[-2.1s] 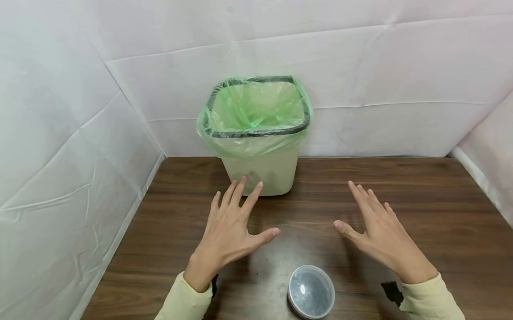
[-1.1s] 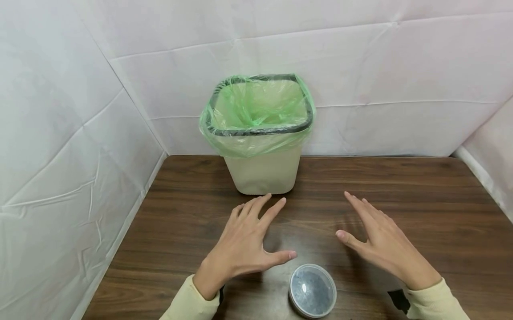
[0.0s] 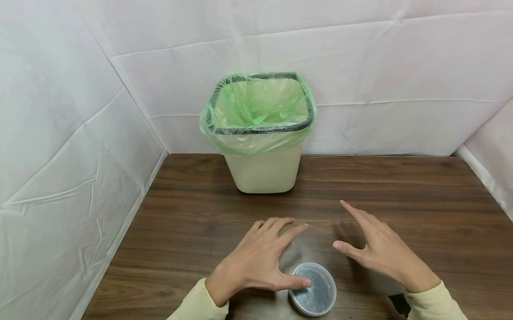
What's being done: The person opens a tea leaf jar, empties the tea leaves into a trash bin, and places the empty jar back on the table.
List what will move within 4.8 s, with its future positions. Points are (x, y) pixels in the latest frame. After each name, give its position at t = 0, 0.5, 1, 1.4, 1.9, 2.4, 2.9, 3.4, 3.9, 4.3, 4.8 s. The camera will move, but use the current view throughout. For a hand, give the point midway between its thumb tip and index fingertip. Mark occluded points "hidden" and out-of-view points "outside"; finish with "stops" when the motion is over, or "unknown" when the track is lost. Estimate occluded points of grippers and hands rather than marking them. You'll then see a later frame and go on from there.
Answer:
clear tea leaf jar: (311, 292) (311, 292) (311, 292) (315, 293) (314, 291) (315, 283) (319, 272) (321, 262) (323, 253) (324, 250) (326, 250)
clear round jar lid: (313, 288) (313, 288) (313, 288) (316, 290) (314, 285) (310, 273) (307, 261) (307, 252) (305, 244) stops
left hand: (311, 248) (321, 270) (329, 284) (328, 291) (326, 285) (322, 273) (321, 260) (320, 249) (319, 240) stops

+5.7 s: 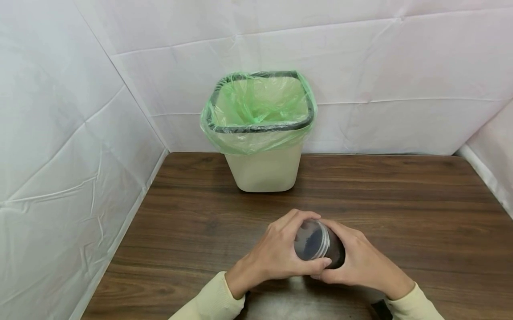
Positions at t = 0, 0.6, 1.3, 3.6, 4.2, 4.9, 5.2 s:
clear tea leaf jar: (325, 248) (325, 247) (327, 246) (327, 258) (327, 257) (329, 255) (329, 248)
clear round jar lid: (310, 240) (313, 239) (316, 238) (321, 252) (322, 250) (324, 248) (324, 241)
left hand: (324, 236) (328, 235) (331, 233) (340, 254) (338, 249) (340, 244) (338, 237)

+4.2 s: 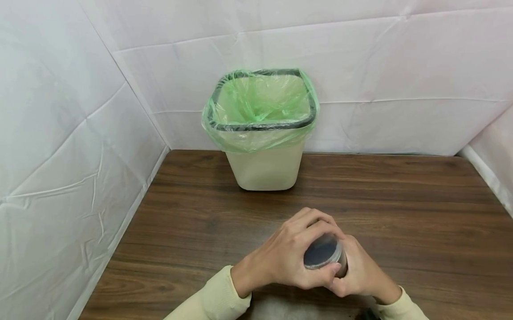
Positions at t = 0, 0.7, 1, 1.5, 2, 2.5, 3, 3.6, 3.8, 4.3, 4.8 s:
clear tea leaf jar: (328, 257) (329, 255) (330, 248) (325, 239) (323, 237) (324, 236) (324, 238) (326, 241) (327, 243) (330, 249) (330, 250)
clear round jar lid: (322, 250) (325, 247) (325, 240) (321, 230) (318, 228) (319, 227) (319, 228) (319, 232) (321, 236) (324, 243) (325, 245)
left hand: (339, 249) (341, 244) (339, 237) (333, 223) (331, 221) (333, 222) (335, 223) (337, 229) (339, 234) (343, 244) (344, 246)
right hand: (320, 260) (321, 259) (320, 248) (316, 236) (313, 234) (314, 231) (316, 235) (315, 240) (318, 244) (319, 250) (322, 250)

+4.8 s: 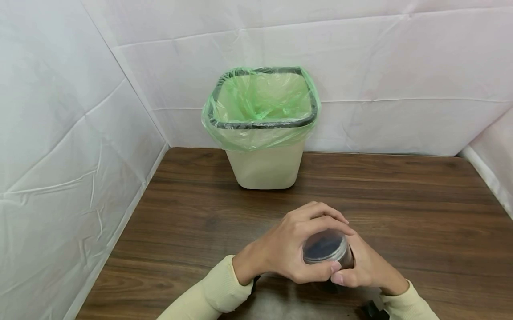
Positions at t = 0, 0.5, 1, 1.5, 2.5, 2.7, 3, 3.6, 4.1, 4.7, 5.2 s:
clear tea leaf jar: (330, 250) (330, 247) (327, 244) (326, 240) (327, 240) (327, 240) (327, 242) (331, 250) (332, 253) (331, 250) (330, 248)
clear round jar lid: (325, 244) (324, 241) (321, 237) (319, 231) (320, 231) (320, 231) (320, 234) (325, 243) (327, 246) (323, 244) (323, 241)
left hand: (344, 246) (341, 241) (337, 236) (335, 224) (338, 225) (340, 228) (341, 230) (346, 251) (347, 250) (343, 246) (339, 237)
right hand: (322, 250) (318, 251) (317, 253) (316, 232) (317, 233) (319, 235) (319, 238) (320, 251) (323, 256) (317, 251) (318, 247)

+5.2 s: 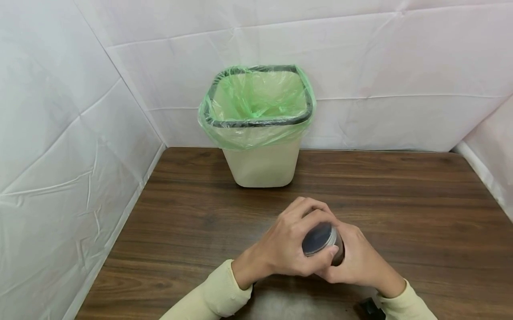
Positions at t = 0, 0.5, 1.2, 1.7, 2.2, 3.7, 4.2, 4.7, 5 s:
right hand: (315, 244) (315, 229) (316, 235) (317, 235) (317, 237) (319, 247) (317, 247) (315, 243) (315, 241)

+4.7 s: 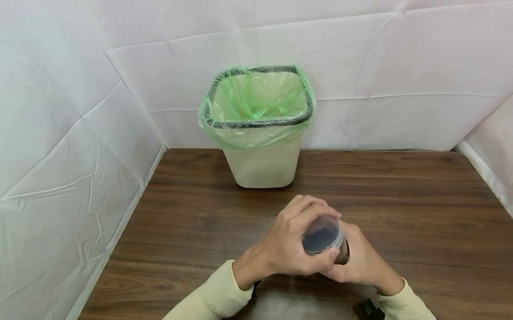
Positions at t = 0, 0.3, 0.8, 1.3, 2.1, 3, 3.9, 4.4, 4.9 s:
clear round jar lid: (321, 235) (321, 231) (318, 226) (316, 225) (314, 224) (312, 221) (308, 219) stops
left hand: (337, 230) (335, 226) (332, 220) (330, 218) (329, 217) (326, 211) (322, 210) stops
right hand: (316, 243) (316, 241) (314, 233) (314, 232) (314, 233) (313, 234) (313, 233) stops

